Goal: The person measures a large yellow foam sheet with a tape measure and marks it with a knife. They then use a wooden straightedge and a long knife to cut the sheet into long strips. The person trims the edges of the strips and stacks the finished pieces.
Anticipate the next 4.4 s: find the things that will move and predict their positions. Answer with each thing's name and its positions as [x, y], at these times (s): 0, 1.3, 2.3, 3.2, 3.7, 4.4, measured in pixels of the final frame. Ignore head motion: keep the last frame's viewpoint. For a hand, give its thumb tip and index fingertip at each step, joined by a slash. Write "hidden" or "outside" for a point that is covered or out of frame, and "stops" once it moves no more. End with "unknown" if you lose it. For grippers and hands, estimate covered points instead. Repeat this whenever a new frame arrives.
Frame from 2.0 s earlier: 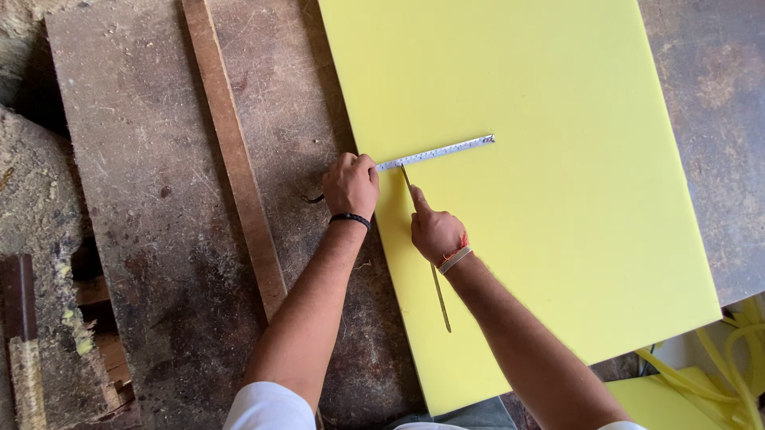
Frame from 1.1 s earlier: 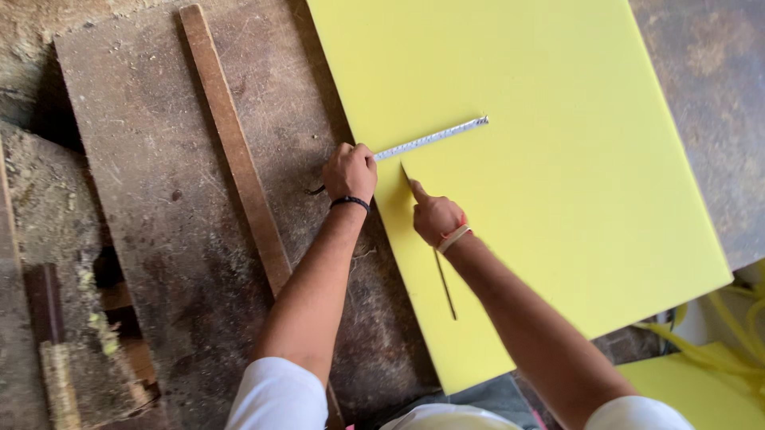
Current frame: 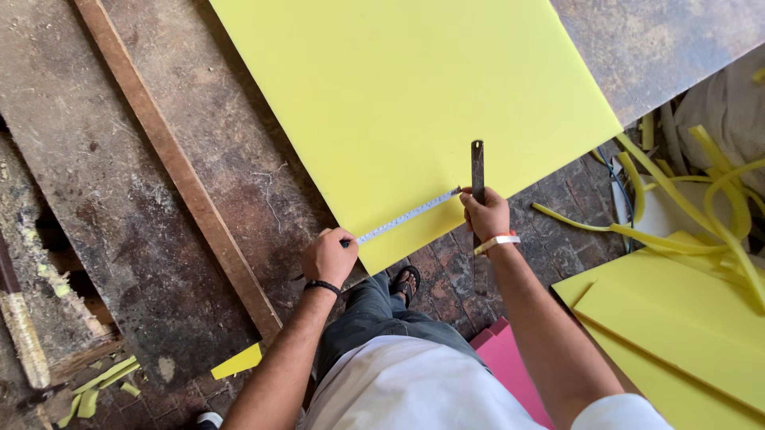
blue tape measure: [344, 245] [351, 250] [349, 250] [339, 247] [279, 232] [249, 228]
long metal knife blade: [478, 209] [430, 298] [425, 305] [434, 302] [385, 235] [382, 237]
long wooden straightedge: [182, 173] [182, 173] [182, 173] [182, 173] [182, 173] [204, 213]
left hand: [351, 240]/[350, 239] [357, 240]/[354, 241] [359, 240]/[353, 241] [348, 235]/[344, 233] [290, 223]/[276, 222] [243, 247]/[205, 245]
right hand: [462, 194]/[461, 194] [414, 280]/[410, 254] [408, 278]/[403, 250] [413, 279]/[414, 243] [395, 246]/[396, 233] [375, 262]/[379, 247]

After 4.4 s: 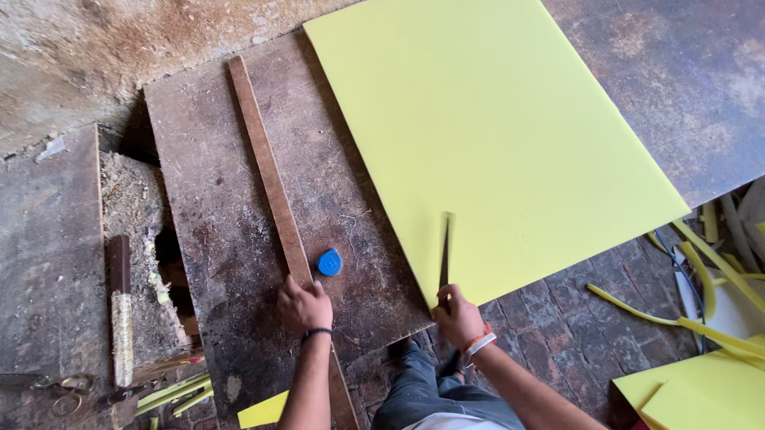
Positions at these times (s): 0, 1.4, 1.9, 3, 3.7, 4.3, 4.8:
long metal knife blade: [445, 287] [611, 249] [594, 245] [600, 234] [592, 234] [587, 238] [615, 172]
long wooden straightedge: [290, 245] [615, 188] [571, 150] [582, 142] [575, 144] [566, 138] [545, 132]
left hand: [317, 280]/[285, 274] [591, 208]/[565, 199] [549, 171]/[524, 138] [552, 156]/[519, 126] [545, 158]/[515, 127] [542, 159]/[515, 126] [532, 136]/[511, 117]
right hand: [436, 310]/[441, 296] [611, 265]/[600, 265] [600, 255]/[603, 253] [606, 247]/[603, 247] [602, 246]/[599, 244] [596, 250]/[600, 244] [622, 204]/[624, 192]

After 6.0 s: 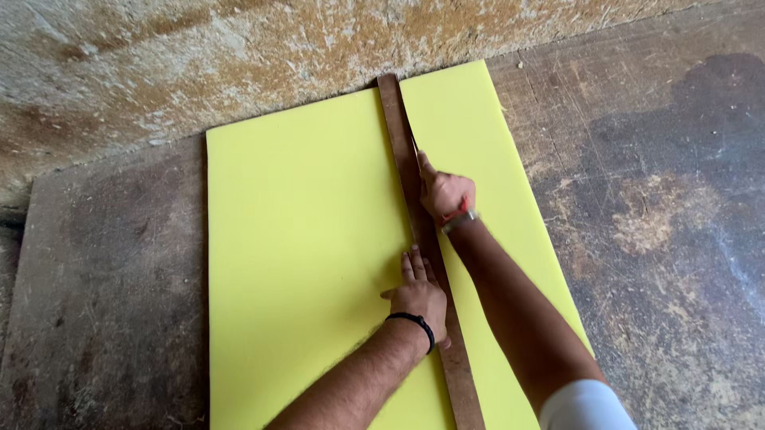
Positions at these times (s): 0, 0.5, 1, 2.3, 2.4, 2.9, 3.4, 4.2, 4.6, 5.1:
long metal knife blade: [421, 161] [418, 154] [446, 278] outside outside outside outside outside outside outside
long wooden straightedge: [430, 257] [431, 251] [439, 296] outside outside outside outside outside outside outside
large yellow foam sheet: [377, 257] [377, 257] [377, 257] [377, 257] [377, 257] [393, 269] [394, 304] stops
left hand: [443, 348]/[424, 264] [445, 348]/[428, 262] [438, 327]/[423, 246] outside outside outside outside/[342, 415] [378, 421]/[347, 371] stops
right hand: [423, 175]/[417, 149] [425, 177]/[420, 150] [449, 307]/[451, 268] outside outside outside outside outside outside outside

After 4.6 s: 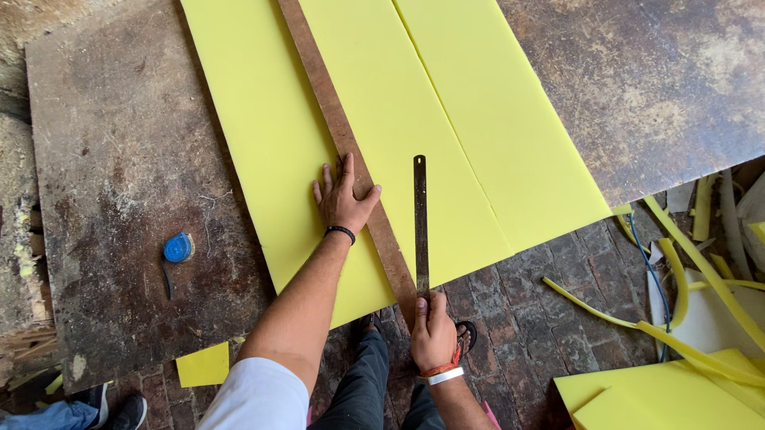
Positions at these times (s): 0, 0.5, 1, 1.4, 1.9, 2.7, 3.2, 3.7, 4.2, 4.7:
long metal knife blade: [422, 245] [426, 252] [428, 254] [403, 189] [328, 29] outside [372, 168] [390, 228] [454, 379] [424, 248]
long wooden straightedge: [361, 182] [360, 181] [362, 184] [362, 180] [341, 124] [319, 84] [350, 139] [373, 202] [376, 218] [361, 182]
left hand: [378, 190]/[348, 153] [378, 191]/[347, 154] [369, 185]/[348, 155] [354, 167]/[326, 100] [359, 175]/[331, 106] [357, 175]/[330, 110] [358, 174]/[332, 108] [387, 230]/[375, 185] [387, 250]/[366, 191] [353, 287]/[346, 249]
right hand: [422, 300]/[427, 295] [427, 297]/[429, 300] [430, 298]/[432, 298] [410, 225]/[418, 202] [339, 57]/[336, 33] [309, 17]/outside [381, 196]/[370, 166] [386, 247]/[391, 216] [469, 426]/[466, 388] [427, 287]/[431, 283]

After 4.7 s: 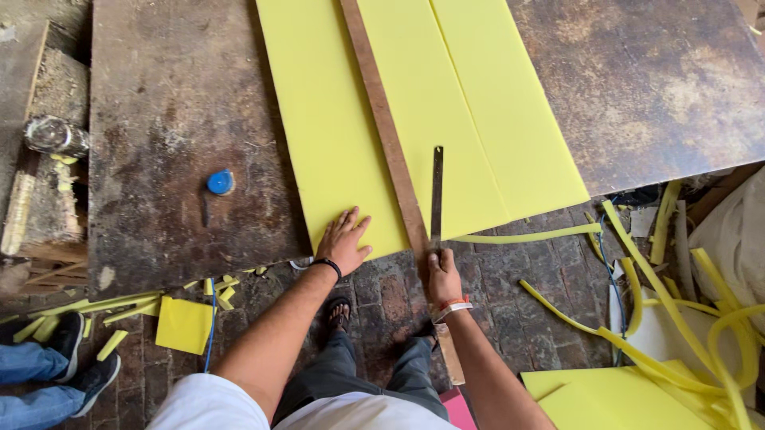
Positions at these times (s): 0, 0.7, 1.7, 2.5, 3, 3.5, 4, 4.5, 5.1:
long metal knife blade: [436, 221] [379, 237] [371, 241] [367, 242] [369, 241] [371, 245] [367, 243] [352, 175] [303, 22]
long wooden straightedge: [394, 155] [323, 170] [321, 185] [317, 192] [320, 191] [319, 189] [321, 188] [317, 158] [302, 104]
left hand: [369, 248]/[368, 215] [342, 195]/[318, 163] [336, 195]/[317, 162] [330, 197]/[312, 165] [332, 198]/[314, 165] [330, 199]/[313, 165] [331, 200]/[316, 166] [320, 159]/[300, 104] [322, 165]/[304, 108]
right hand: [435, 253]/[437, 253] [363, 281]/[369, 282] [359, 277]/[364, 278] [350, 282]/[354, 288] [353, 282]/[358, 286] [352, 284]/[359, 287] [349, 284]/[356, 286] [352, 214]/[362, 192] [307, 43]/[307, 28]

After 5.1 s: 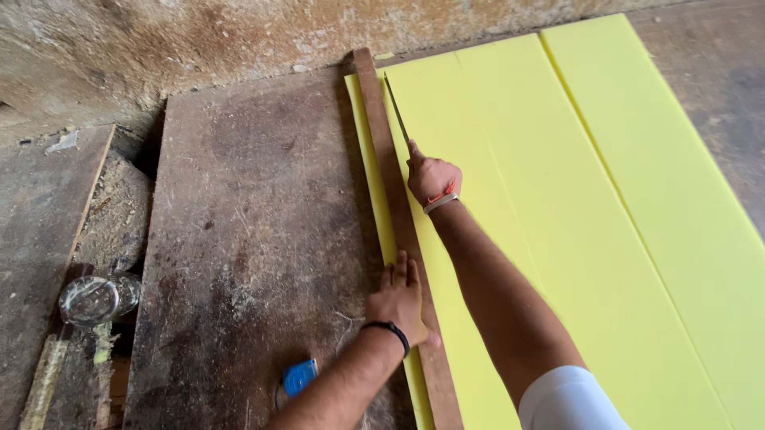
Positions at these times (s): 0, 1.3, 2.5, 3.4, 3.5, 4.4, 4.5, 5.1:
long metal knife blade: [406, 137] [455, 389] outside outside outside outside outside [427, 427]
long wooden straightedge: [409, 251] [425, 302] [440, 380] [452, 397] [448, 389] [446, 342] [442, 351] [321, 371]
narrow yellow foam strip: hidden hidden [406, 319] [402, 308] [400, 310] [248, 333] [176, 391] outside
left hand: [436, 344]/[409, 255] [430, 325]/[409, 244] outside/[429, 385] outside outside outside outside outside
right hand: [410, 161]/[409, 142] [464, 421]/[456, 381] outside outside outside outside outside outside

